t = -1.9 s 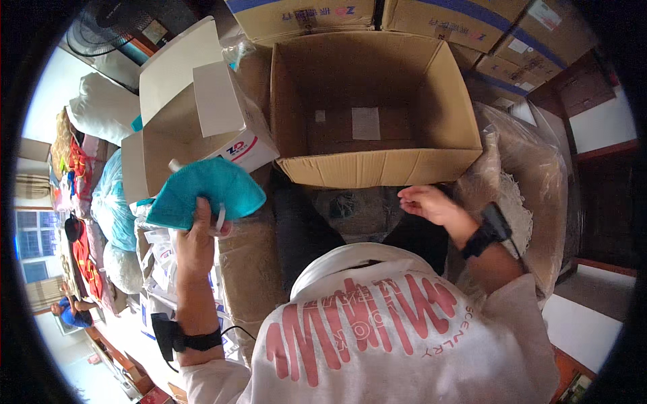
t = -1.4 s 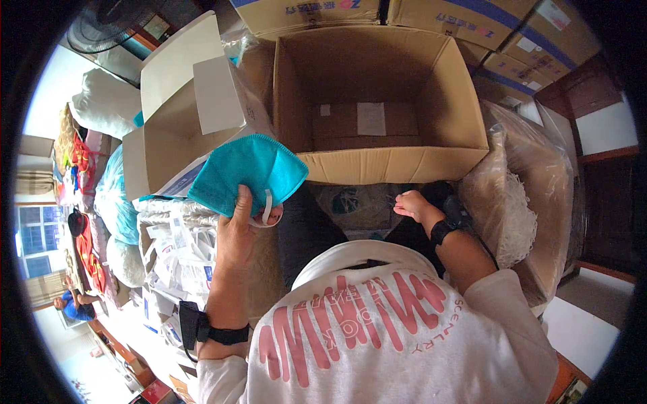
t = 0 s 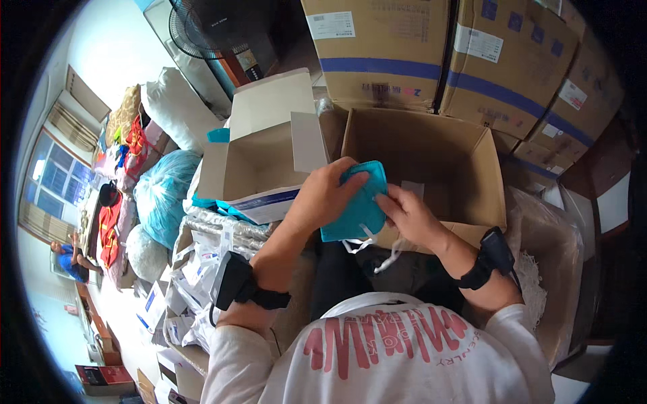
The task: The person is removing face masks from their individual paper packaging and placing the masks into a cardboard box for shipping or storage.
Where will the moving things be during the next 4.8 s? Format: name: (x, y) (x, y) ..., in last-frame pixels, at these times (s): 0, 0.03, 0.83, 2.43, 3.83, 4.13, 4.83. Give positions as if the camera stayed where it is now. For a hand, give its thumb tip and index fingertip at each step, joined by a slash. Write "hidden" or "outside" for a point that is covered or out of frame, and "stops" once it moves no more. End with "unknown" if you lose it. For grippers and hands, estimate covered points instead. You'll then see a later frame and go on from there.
teal face mask: (356, 202) (356, 201) (317, 161) hidden hidden hidden hidden
white elastic mask strap: (390, 258) (394, 260) (391, 193) (465, 259) hidden hidden hidden
open brown cardboard box: (425, 174) (425, 174) (425, 174) (425, 174) (425, 174) (425, 174) (411, 190)
left hand: (361, 179)/(352, 168) (360, 177)/(350, 168) (282, 130)/(296, 135) (231, 214)/(227, 208) (314, 275)/(319, 276) (329, 276)/(331, 276) (374, 232)/(374, 212)
right hand: (379, 196)/(371, 200) (380, 200)/(373, 203) (387, 156)/(372, 165) (497, 229)/(488, 231) (438, 248)/(436, 247) (404, 265)/(406, 266) (401, 299)/(403, 300)

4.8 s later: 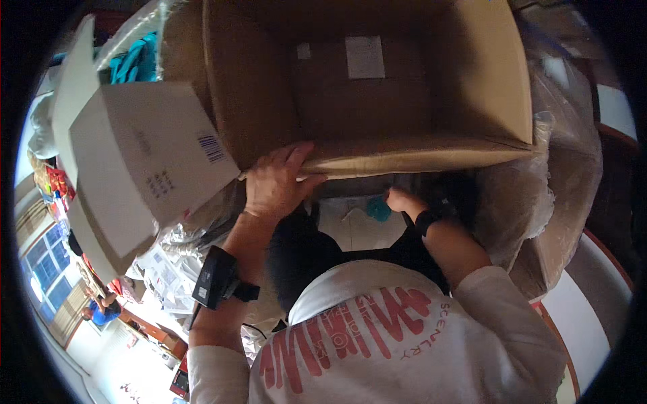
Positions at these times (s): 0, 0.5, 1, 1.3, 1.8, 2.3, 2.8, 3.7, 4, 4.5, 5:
open brown cardboard box: (366, 81) (363, 83) (368, 80) (378, 106) (366, 80) (367, 97) (367, 97) (388, 96) (386, 90) (394, 90) (384, 91)
teal face mask: (378, 208) (378, 208) (378, 208) (378, 208) (378, 208) (378, 208) (378, 208) hidden hidden hidden (357, 206)
white printed mask packet: hidden hidden hidden hidden (366, 192) (374, 197) (380, 203) (322, 175) (320, 185) (329, 188) (388, 145)
left hand: (318, 176)/(308, 143) (303, 192)/(304, 159) (292, 218)/(282, 194) (295, 208)/(285, 178) (323, 175)/(313, 152) (357, 210)/(362, 194) (353, 206)/(362, 201) (311, 139)/(281, 89) (303, 140)/(296, 110) (312, 154)/(301, 121) (345, 147)/(362, 136)
right hand: (387, 199)/(390, 197) (378, 179)/(379, 180) (374, 178)/(375, 180) (376, 180)/(378, 182) (392, 181)/(388, 183) (394, 192)/(387, 193) (411, 196)/(407, 193) (371, 204)/(372, 207) (368, 201)/(369, 204) (363, 209)/(365, 213) (361, 205)/(360, 203)

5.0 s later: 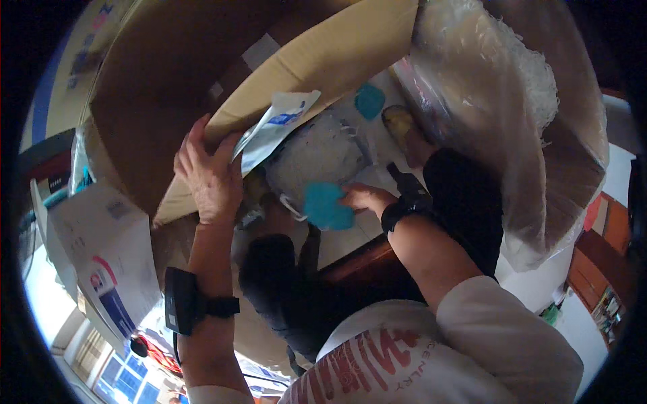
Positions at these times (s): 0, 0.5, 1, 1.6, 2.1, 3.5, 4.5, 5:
open brown cardboard box: (248, 81) (222, 54) stops
teal face mask: (328, 206) (287, 227) (239, 251) (253, 248) hidden hidden outside hidden
white printed mask packet: (273, 126) (320, 216) (257, 279) (266, 273) (263, 264) (238, 338) outside (324, 390)
left hand: (230, 158)/(233, 138) (310, 226)/(315, 222) (253, 298)/(255, 294) (256, 292)/(255, 286) (253, 280)/(256, 274) (244, 359)/(248, 330) outside (310, 394)/(300, 372)
right hand: (340, 201)/(340, 200) (333, 203)/(326, 203) (355, 165)/(353, 151) (366, 158)/(359, 149) (345, 178)/(350, 173) (346, 359)/(339, 330) outside (331, 390)/(344, 367)

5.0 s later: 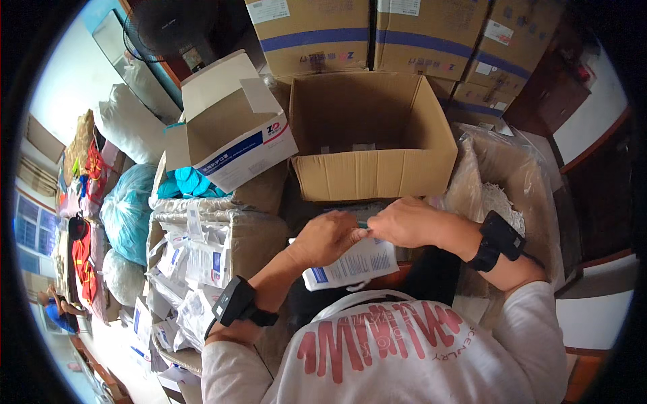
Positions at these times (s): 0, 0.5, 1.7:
white printed mask packet: (349, 263) (303, 249) hidden
teal face mask: hidden (301, 209) (345, 159)
left hand: (361, 234)/(355, 230) (266, 195)/(278, 203) (94, 270)/(91, 264)
right hand: (374, 235)/(383, 230) (368, 295)/(378, 280) (371, 145)/(368, 148)

